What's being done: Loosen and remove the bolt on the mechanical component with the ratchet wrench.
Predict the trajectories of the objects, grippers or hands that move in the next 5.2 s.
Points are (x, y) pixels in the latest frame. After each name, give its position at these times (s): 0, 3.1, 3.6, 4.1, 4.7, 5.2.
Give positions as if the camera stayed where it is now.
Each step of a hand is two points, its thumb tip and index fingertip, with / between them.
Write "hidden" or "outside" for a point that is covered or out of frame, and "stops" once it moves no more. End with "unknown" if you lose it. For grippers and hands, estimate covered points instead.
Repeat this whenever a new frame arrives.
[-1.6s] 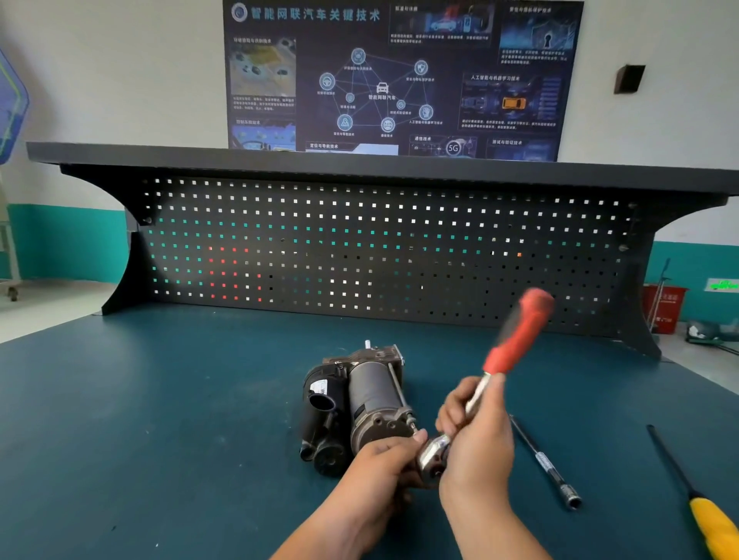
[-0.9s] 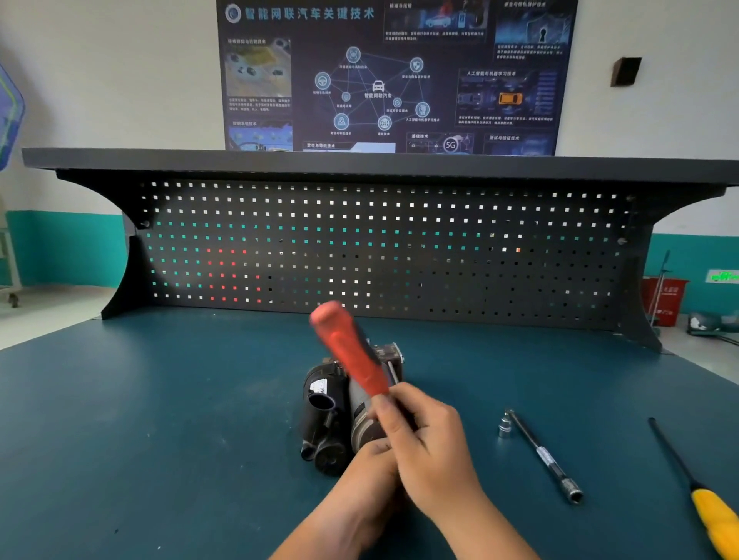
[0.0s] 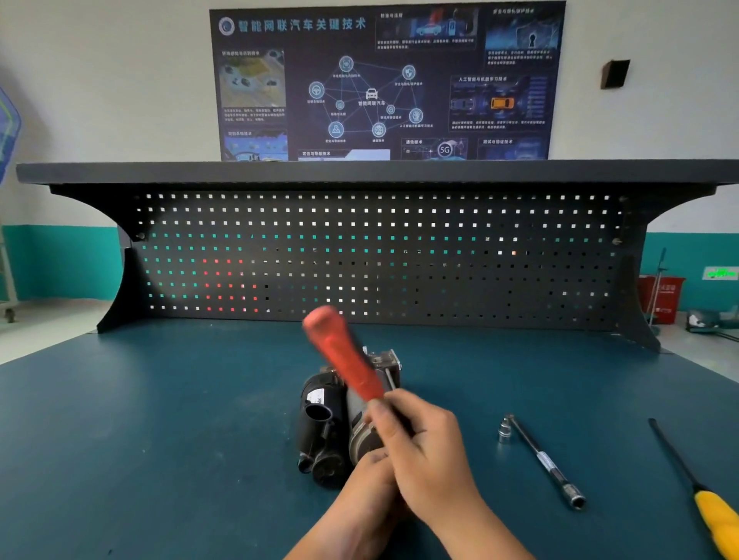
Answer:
red-handled ratchet wrench: (374, 400) (446, 369) (494, 381) (399, 387) (488, 379) (456, 370)
left hand: (415, 458)/(421, 473) (431, 445)/(441, 472) (428, 438)/(434, 464) (433, 463)/(425, 472) (425, 441)/(429, 462) (426, 446)/(421, 477)
right hand: (372, 403)/(371, 419) (436, 361)/(423, 402) (494, 373)/(466, 405) (395, 395)/(391, 426) (486, 368)/(459, 401) (449, 363)/(438, 406)

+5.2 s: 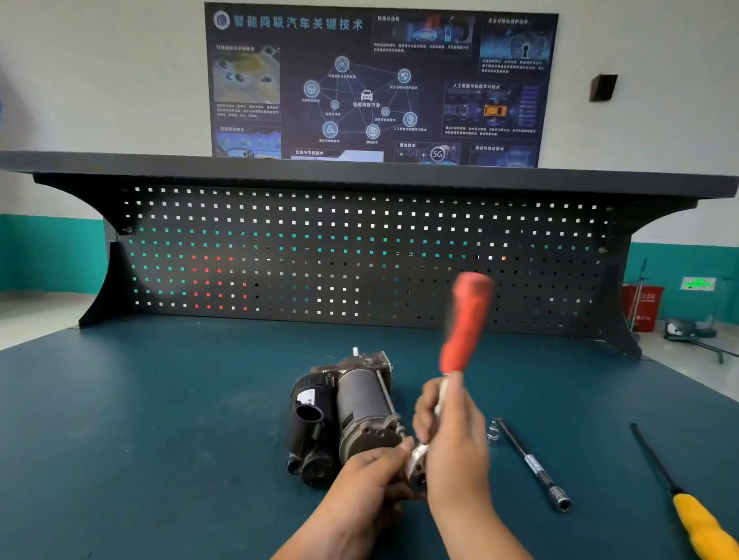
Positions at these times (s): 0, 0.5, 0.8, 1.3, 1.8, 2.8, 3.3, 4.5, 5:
red-handled ratchet wrench: (449, 373) (395, 381) (466, 377) (385, 396) (494, 398) (469, 374) (438, 378) (458, 377) (444, 380)
left hand: (416, 448)/(411, 479) (416, 458)/(412, 475) (415, 444)/(409, 474) (429, 470)/(425, 475) (417, 439)/(421, 465) (419, 443)/(416, 464) (414, 454)/(406, 469) (417, 442)/(409, 465) (422, 453)/(408, 469)
right hand: (442, 366)/(431, 408) (392, 390)/(386, 420) (464, 363)/(444, 406) (381, 402)/(384, 434) (499, 386)/(474, 414) (468, 361)/(430, 390) (427, 371)/(419, 418) (455, 364)/(436, 410) (437, 369)/(422, 414)

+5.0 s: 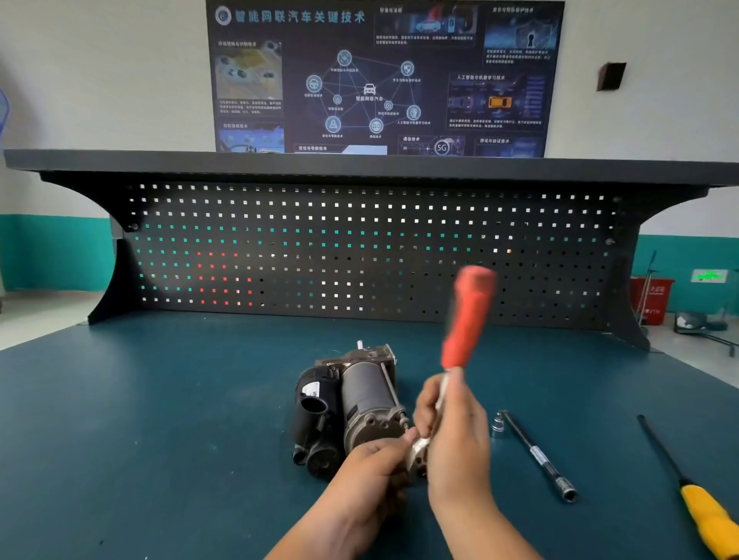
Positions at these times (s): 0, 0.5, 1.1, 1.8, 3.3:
red-handled ratchet wrench: (448, 371) (382, 395) (493, 385) (497, 389) (393, 387)
left hand: (426, 445)/(413, 460) (418, 451)/(415, 466) (424, 428)/(422, 456) (421, 432)/(418, 463) (425, 455)/(418, 468)
right hand: (441, 360)/(426, 405) (374, 401)/(389, 432) (500, 374)/(468, 399) (502, 380)/(473, 406) (392, 389)/(391, 427)

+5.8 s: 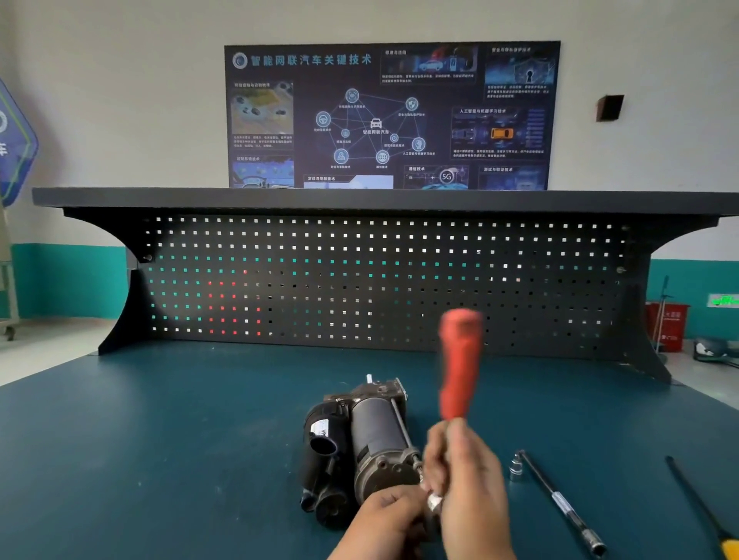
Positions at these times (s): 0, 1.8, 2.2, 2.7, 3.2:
red-handled ratchet wrench: (451, 417) (487, 418) (478, 410) (523, 445) (384, 440)
left hand: outside (439, 484)/(436, 515) (435, 484)/(433, 518) (435, 471)/(436, 507) (430, 497)/(439, 526)
right hand: (457, 410)/(441, 453) (486, 402)/(467, 447) (476, 395)/(457, 442) (528, 424)/(501, 452) (387, 450)/(387, 476)

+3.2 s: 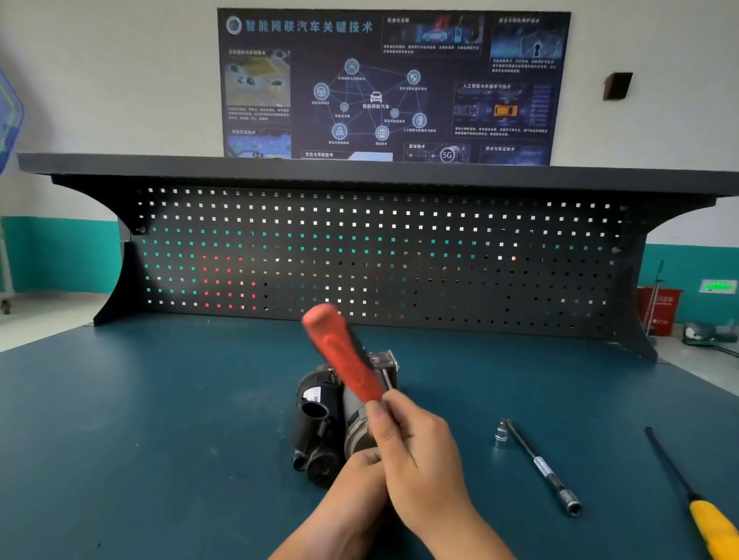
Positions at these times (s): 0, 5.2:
red-handled ratchet wrench: (372, 400) (451, 377)
left hand: (416, 457)/(423, 482) (321, 503)/(308, 530)
right hand: (374, 408)/(374, 434) (446, 360)/(433, 404)

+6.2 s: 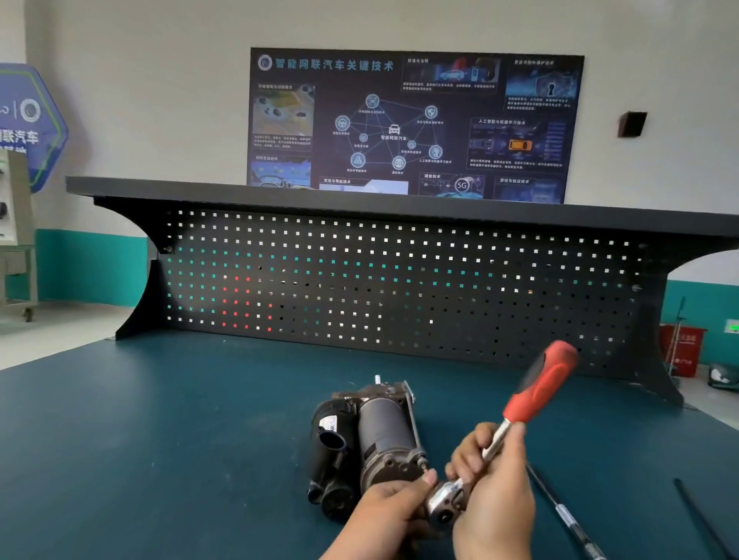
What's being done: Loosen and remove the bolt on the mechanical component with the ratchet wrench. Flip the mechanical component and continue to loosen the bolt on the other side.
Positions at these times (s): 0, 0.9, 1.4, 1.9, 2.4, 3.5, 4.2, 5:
red-handled ratchet wrench: (506, 426) (515, 430) (497, 417) (496, 493) (499, 502) stops
long steel bolt: (416, 434) (416, 434) (416, 434) (416, 434) (405, 425) (418, 449) (455, 554) (159, 447)
left hand: (441, 481)/(434, 513) (433, 476)/(447, 480) (416, 471)/(444, 488) (415, 479)/(441, 499) (393, 447)/(430, 478) (442, 488)/(450, 496) outside (156, 464)/(149, 467)
right hand: (509, 413)/(477, 440) (519, 418)/(492, 439) (485, 412)/(485, 436) (504, 502)/(496, 495) (396, 447)/(395, 420) (427, 462)/(443, 481) (450, 557)/outside (170, 478)/(191, 459)

